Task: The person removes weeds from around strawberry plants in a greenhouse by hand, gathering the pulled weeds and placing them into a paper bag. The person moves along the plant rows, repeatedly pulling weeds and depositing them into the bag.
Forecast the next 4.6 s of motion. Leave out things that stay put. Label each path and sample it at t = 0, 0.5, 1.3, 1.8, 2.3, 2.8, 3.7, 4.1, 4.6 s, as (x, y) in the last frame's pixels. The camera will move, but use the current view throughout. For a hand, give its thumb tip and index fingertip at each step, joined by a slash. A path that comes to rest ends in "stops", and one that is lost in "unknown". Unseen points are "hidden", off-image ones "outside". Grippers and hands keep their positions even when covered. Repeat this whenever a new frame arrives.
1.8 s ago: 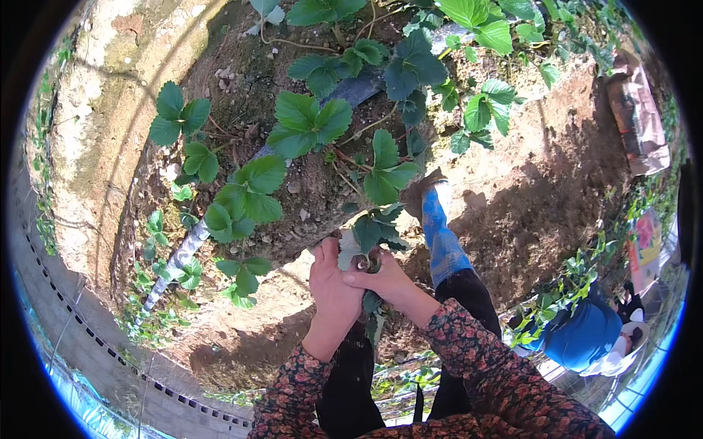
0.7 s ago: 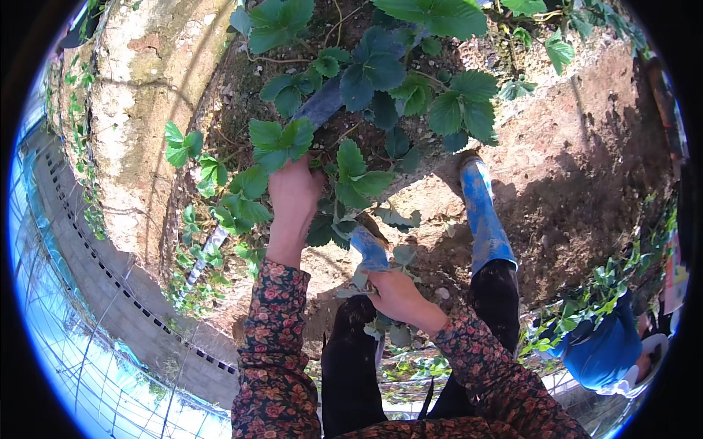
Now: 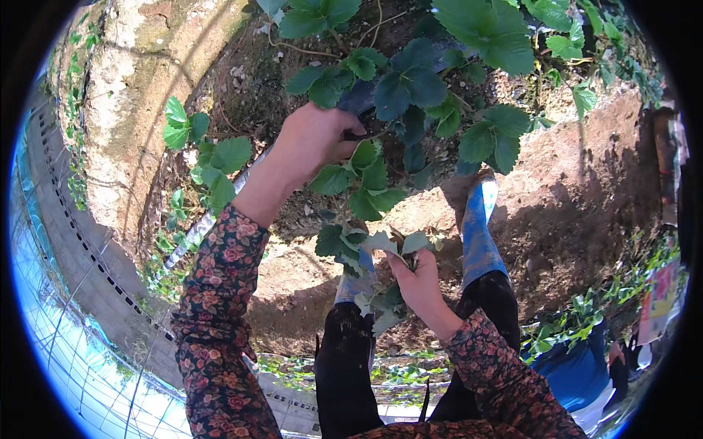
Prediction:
bunch of strawberry leaves: (393, 280) (403, 271) (410, 263) (422, 261) (433, 249) (497, 264) (488, 255) (484, 252) (486, 246)
small dark strawberry leaf sprig: (341, 244) (341, 244) (297, 221) (311, 225) (341, 190) (402, 185) hidden hidden hidden
left hand: (354, 141)/(354, 134) (274, 175)/(279, 173) (277, 158)/(273, 154) (305, 180)/(308, 174) (407, 221)/(414, 212) (425, 197)/(429, 199) (336, 76)/(322, 88) (342, 92)/(340, 101) (367, 50)/(357, 50)
right hand: (390, 256)/(389, 250) (407, 240)/(406, 240) (412, 233)/(412, 229) (425, 230)/(423, 229) (426, 226)/(418, 218) (500, 236)/(493, 223) (481, 260)/(486, 248) (475, 254)/(479, 243) (477, 249)/(479, 238)

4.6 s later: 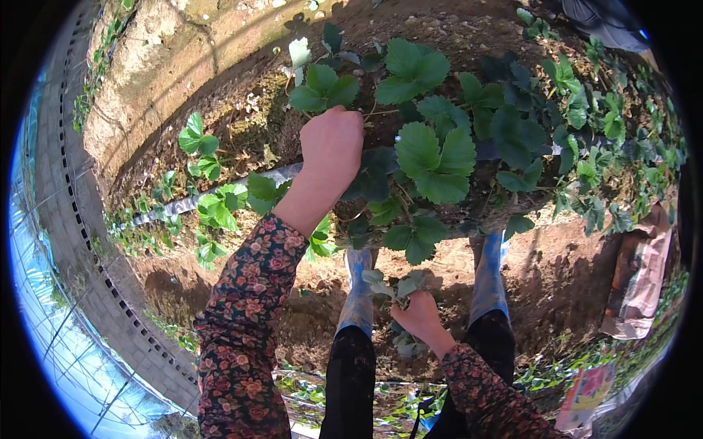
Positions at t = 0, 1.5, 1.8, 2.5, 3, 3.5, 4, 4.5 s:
bunch of strawberry leaves: (403, 305) (402, 299) (403, 299) (404, 297) (411, 294) (413, 280) (424, 291) (435, 288)
pale-backed strawberry leaf sprig: hidden (220, 93) (273, 78) (316, 54) (241, 108) (428, 248) hidden hidden
large dark strawberry leaf sprig: (373, 173) (373, 173) (373, 173) (373, 173) (373, 173) (373, 173) (339, 181) (308, 189)
left hand: (356, 129)/(349, 126) (277, 103)/(276, 117) (306, 122)/(306, 128) (324, 108)/(314, 108) (269, 135)/(262, 138) (414, 317)/(417, 299) (344, 144)/(337, 154) (323, 140)/(325, 143)
right hand: (394, 305)/(400, 297) (397, 301)/(400, 292) (396, 301)/(400, 293) (398, 299)/(403, 291) (407, 288)/(409, 285) (407, 285)/(406, 277) (412, 289)/(409, 283) (425, 282)/(423, 279)

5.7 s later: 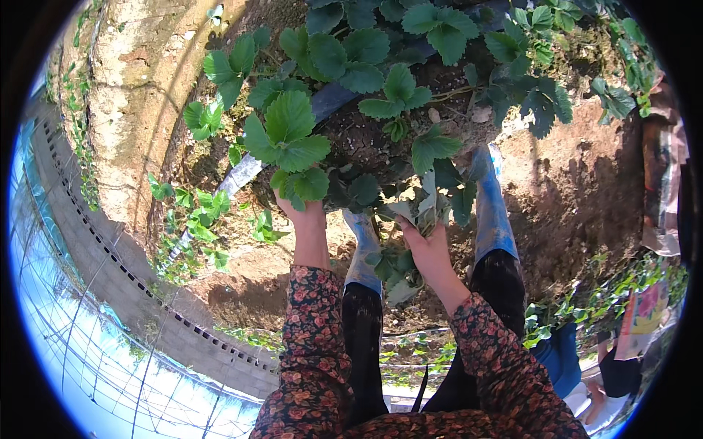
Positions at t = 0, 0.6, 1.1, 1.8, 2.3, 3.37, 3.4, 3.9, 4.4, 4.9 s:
bunch of strawberry leaves: (417, 225) (424, 229) (407, 220) (384, 242) (353, 248) (343, 277) (343, 276) (339, 274) stops
large dark strawberry leaf sprig: (349, 192) (309, 243) (321, 233) (373, 300) hidden hidden hidden hidden hidden hidden
red-stemmed strawberry leaf sprig: hidden hidden hidden hidden outside outside outside outside (332, 0) outside
left hand: (305, 159)/(295, 153) (286, 165)/(292, 159) (300, 170)/(306, 172) (348, 242)/(342, 232) (292, 83)/(301, 69) (295, 56)/(308, 48) (318, 67)/(331, 60) (304, 69)/(305, 65) (307, 77)/(294, 76) (295, 65)/(288, 59)
right hand: (403, 223)/(401, 218) (405, 219)/(407, 214) (393, 221)/(398, 211) (360, 266)/(364, 235) (360, 285)/(364, 270) (346, 312)/(353, 302) (345, 312)/(353, 301) (341, 308)/(348, 300) (341, 308)/(347, 301) (336, 304)/(342, 295)

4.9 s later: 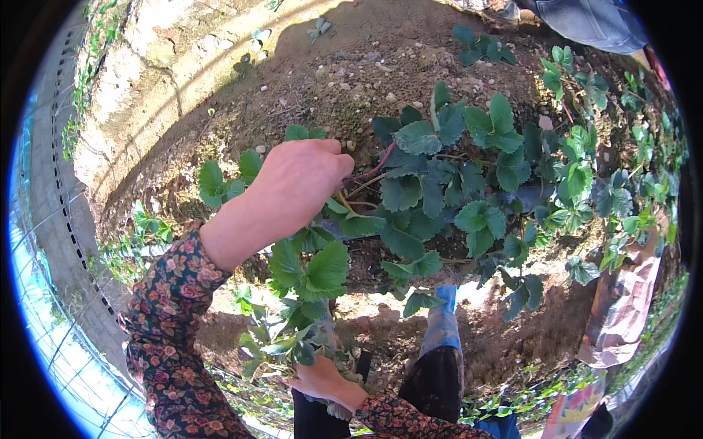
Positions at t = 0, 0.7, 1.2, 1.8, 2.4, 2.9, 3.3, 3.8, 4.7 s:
bunch of strawberry leaves: (297, 349) (337, 331) (348, 323) (297, 355) (291, 370) (292, 369) (292, 370) (305, 374) (307, 354)
red-stemmed strawberry leaf sprig: (415, 134) (349, 60) (385, 312) hidden hidden hidden hidden hidden hidden
long-stemmed green strawberry leaf: (406, 230) (406, 230) (406, 230) (365, 264) (363, 312) hidden hidden hidden hidden
left hand: (334, 183)/(330, 175) (308, 174)/(305, 174) (333, 297)/(342, 284) (327, 202)/(335, 210) (351, 248)/(360, 255) (371, 234)/(375, 226) (360, 263)/(361, 253) (372, 265)/(372, 251) (402, 228)/(395, 221)
right hand: (292, 379)/(298, 371) (312, 340)/(316, 335) (307, 347)/(316, 341) (290, 385)/(303, 377) (291, 392)/(292, 386) (289, 399)/(295, 390) (290, 401)/(296, 392) (297, 400)/(290, 390) (291, 380)/(305, 377)

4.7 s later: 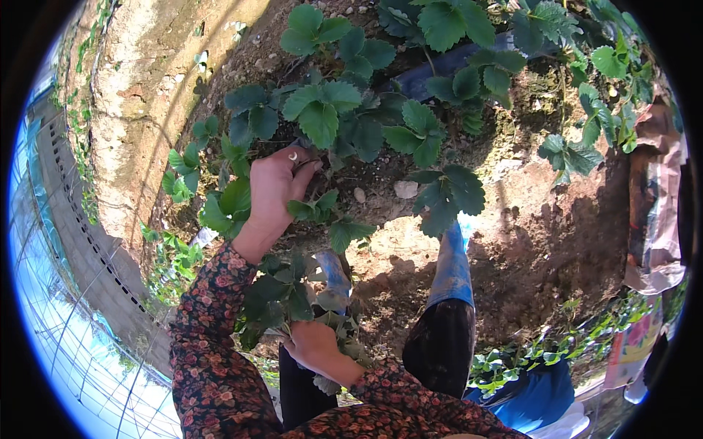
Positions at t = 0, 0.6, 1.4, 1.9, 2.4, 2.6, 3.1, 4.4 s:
bunch of strawberry leaves: (294, 313) (324, 272) (276, 299) (295, 296) (285, 298) (282, 297) (282, 297) (269, 291)
handful of dark leaves with stalks: (255, 112) (255, 112) (255, 75) (262, 78) (271, 87) (263, 87) (252, 119) (330, 20)
left hand: (316, 164)/(309, 160) (274, 286)/(266, 282) (311, 92)/(304, 87) (321, 105)/(308, 85) (328, 106)/(317, 105) (327, 101)/(310, 103) (288, 81)/(269, 84) (340, 74)/(335, 60)
right hand: (282, 340)/(297, 336) (289, 303)/(292, 299) (277, 341)/(288, 335) (274, 340)/(287, 333) (278, 343)/(292, 335) (279, 344)/(292, 336) (282, 348)/(296, 342) (274, 343)/(289, 338)

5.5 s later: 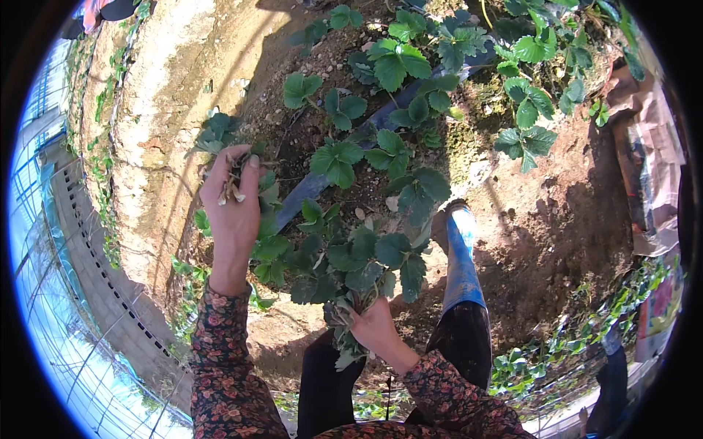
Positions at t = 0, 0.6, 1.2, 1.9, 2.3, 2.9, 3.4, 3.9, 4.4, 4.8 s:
bunch of strawberry leaves: (354, 274) (452, 375) hidden (627, 294) hidden hidden hidden hidden hidden hidden
brown paper bag: (648, 165) (648, 165) (648, 165) (648, 165) (640, 159) hidden (668, 155) hidden (678, 159) (678, 159)
handful of dark leaves with stalks: (228, 154) (389, 371) hidden hidden hidden hidden hidden hidden hidden hidden
left hand: (252, 161)/(250, 150) (388, 405)/(420, 378) unknown
right hand: (338, 307)/(340, 294) (388, 423)/(408, 384) unknown

